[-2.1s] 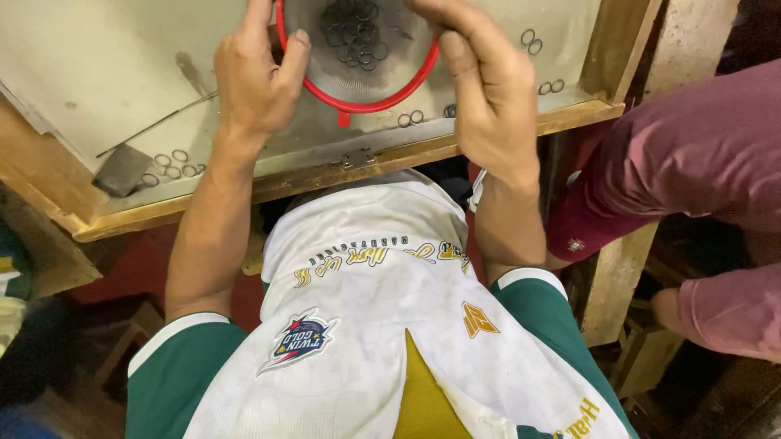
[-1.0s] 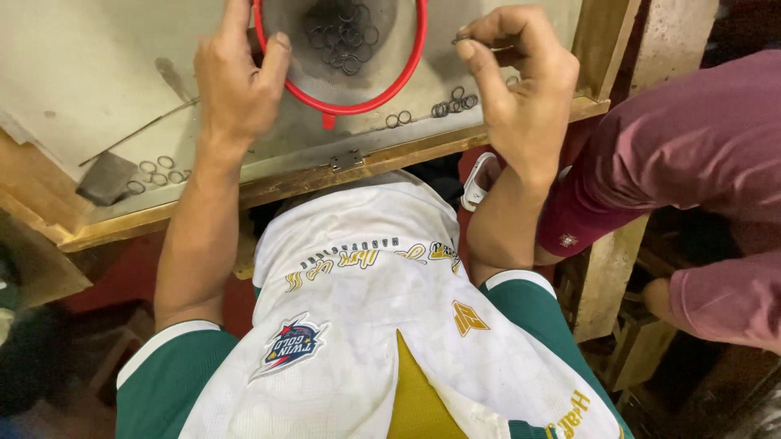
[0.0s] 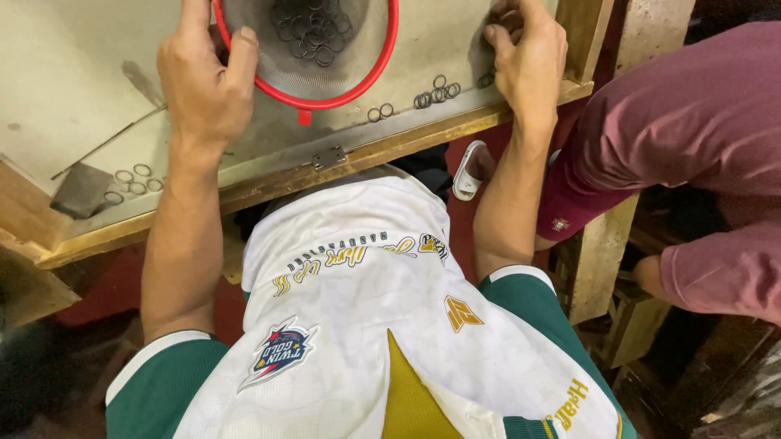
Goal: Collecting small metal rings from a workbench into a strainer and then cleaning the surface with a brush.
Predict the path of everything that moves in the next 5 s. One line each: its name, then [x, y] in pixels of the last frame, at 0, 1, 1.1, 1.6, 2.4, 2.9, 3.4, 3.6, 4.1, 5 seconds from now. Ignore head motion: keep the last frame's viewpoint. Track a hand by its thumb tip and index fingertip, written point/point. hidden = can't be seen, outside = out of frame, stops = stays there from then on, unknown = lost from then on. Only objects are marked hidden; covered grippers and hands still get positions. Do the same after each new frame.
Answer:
left hand: [241, 29]/[234, 36] [246, 34]/[241, 24] [245, 34]/[241, 22] [250, 32]/[246, 35] [245, 34]/outside [249, 36]/outside [249, 34]/outside [248, 35]/outside [250, 39]/[246, 6] [246, 33]/[234, 40]
right hand: [493, 28]/[496, 19] [520, 72]/[546, 66] [509, 72]/[544, 62] [498, 34]/[510, 36] [471, 81]/[504, 64] [538, 26]/[533, 22] [526, 36]/[532, 23] [518, 31]/[528, 29] [375, 50]/[394, 24] [491, 80]/[504, 71]

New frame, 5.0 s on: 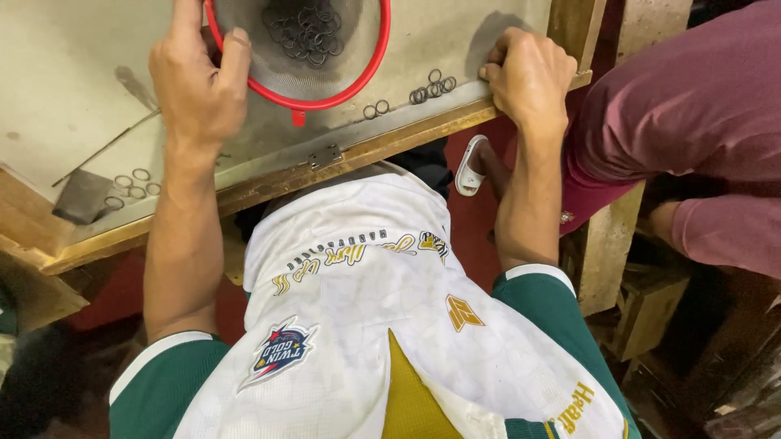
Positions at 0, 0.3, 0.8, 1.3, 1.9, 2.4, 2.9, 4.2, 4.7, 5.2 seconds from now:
red mesh strainer: [298, 22] [295, 24] [297, 22] [300, 25] [300, 31] [301, 29] [304, 33] [307, 35] [303, 37] [299, 32]
left hand: [234, 32]/[222, 39] [234, 33]/[224, 36] [234, 32]/[225, 35] [235, 36]/[229, 34] [232, 37]/[228, 30] [233, 34]/[222, 46] [238, 38]/[237, 17] [239, 39]/[234, 31] [235, 34]/[222, 54] [235, 34]/[222, 50]
right hand: [486, 71]/[499, 62] [485, 74]/[487, 74] [448, 86]/[449, 80] [463, 39]/[475, 38] [407, 33]/[411, 21] [437, 80]/[441, 74] [379, 45]/[380, 35] [387, 43]/[383, 26] [431, 95]/[420, 89] [485, 22]/[484, 22]

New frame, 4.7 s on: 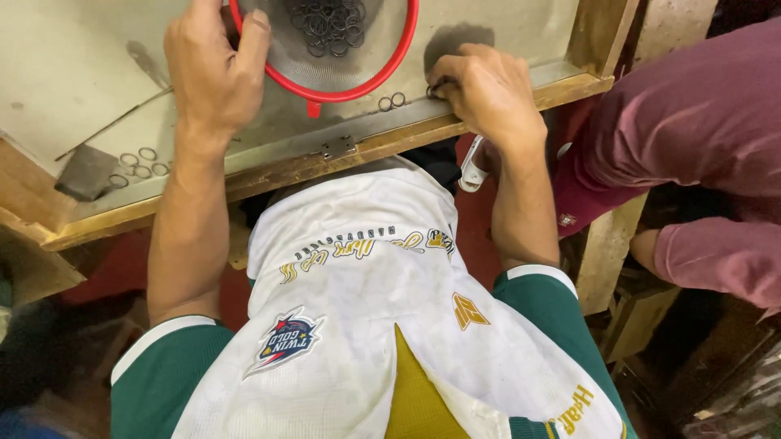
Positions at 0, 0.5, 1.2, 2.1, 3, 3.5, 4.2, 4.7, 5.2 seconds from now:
red mesh strainer: [323, 18] [319, 13] [315, 8] [312, 9] [310, 13] [312, 12] [308, 6] [300, 18] outside
left hand: [253, 11]/[238, 32] [252, 11]/[238, 28] [249, 8]/[239, 21] [245, 6]/[231, 25] [243, 8]/[231, 25] [243, 8]/[233, 25] [241, 6]/[232, 19] outside/[216, 40] [233, 1]/[224, 22]
right hand: [449, 87]/[438, 80] [512, 15]/[511, 15] [520, 20]/[524, 15] [470, 70]/[475, 54] [523, 15]/[534, 15] [394, 90]/[426, 91] [498, 53]/[501, 29] [468, 69]/[464, 56] [429, 96]/[431, 90]

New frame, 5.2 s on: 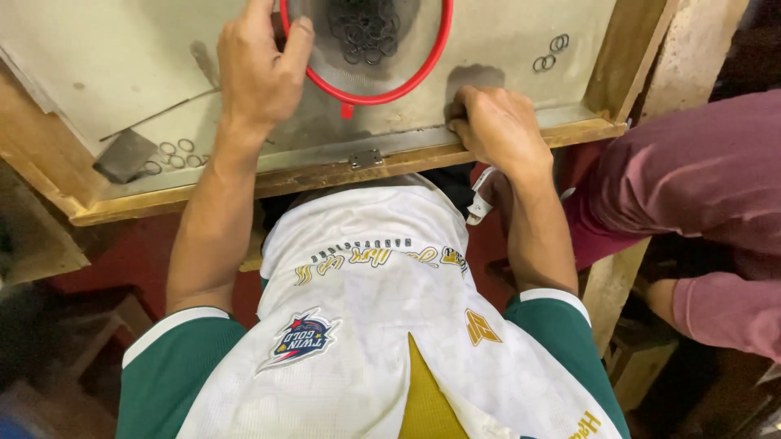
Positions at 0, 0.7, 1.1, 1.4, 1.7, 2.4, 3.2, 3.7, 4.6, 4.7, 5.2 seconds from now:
red mesh strainer: [366, 24] [366, 9] [370, 15] [370, 16] [374, 20] [375, 33] outside [336, 59] [338, 95] stops
left hand: [299, 18]/[288, 34] [300, 17]/outside [303, 16]/outside [304, 18]/outside [307, 19]/outside [313, 23]/outside outside [277, 70]/[263, 14] outside outside unknown
right hand: [457, 123]/[459, 117] [561, 53]/[574, 48] [549, 59]/[572, 32] [551, 55]/[564, 46] [550, 54]/[555, 44] [451, 20]/outside [515, 4]/[530, 4] [445, 24]/outside [483, 19]/outside outside [508, 33]/outside

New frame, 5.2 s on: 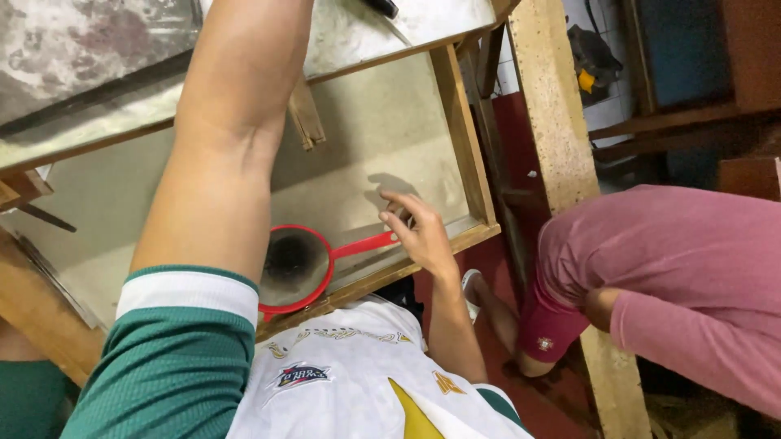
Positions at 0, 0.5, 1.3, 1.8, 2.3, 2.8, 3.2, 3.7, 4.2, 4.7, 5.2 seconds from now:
wide wooden brush with red tip: hidden [431, 50] [334, 187] [338, 206] [374, 205] [352, 202] [377, 212] [425, 189] [375, 185] [400, 200] [372, 191]
right hand: [382, 215]/[379, 194] [452, 186]/[456, 134] [314, 208]/[332, 209] [321, 216]/[324, 190] [343, 219]/[347, 208] [340, 217]/[362, 205] [341, 221]/[347, 200] [380, 199]/[390, 185] [351, 197]/[366, 209] [353, 213]/[363, 201] [344, 201]/[356, 205]

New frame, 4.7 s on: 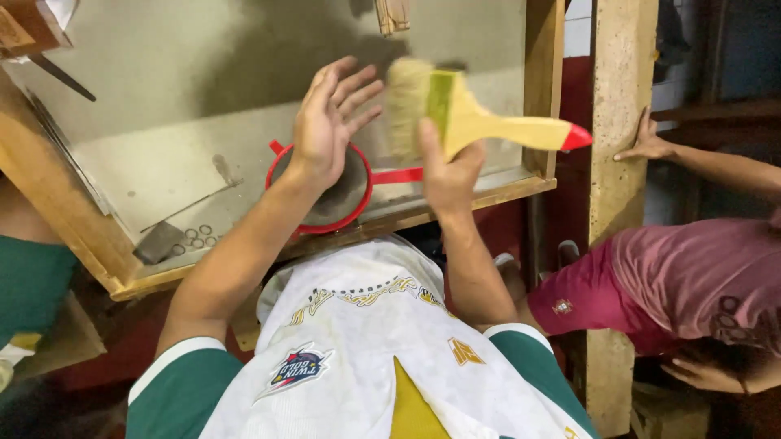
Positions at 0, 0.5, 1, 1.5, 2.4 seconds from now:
wide wooden brush with red tip: [466, 119] [436, 104] [474, 112] [495, 110] [465, 80]
left hand: [339, 73]/[370, 68] [353, 69]/[402, 64] [385, 95]/[386, 60] [360, 80]/[390, 72] [378, 163]/[422, 89]
right hand: [412, 126]/[422, 117] [404, 110]/[413, 120] [413, 118]/[420, 116] [434, 121]/[443, 111] [436, 91]/[428, 118]

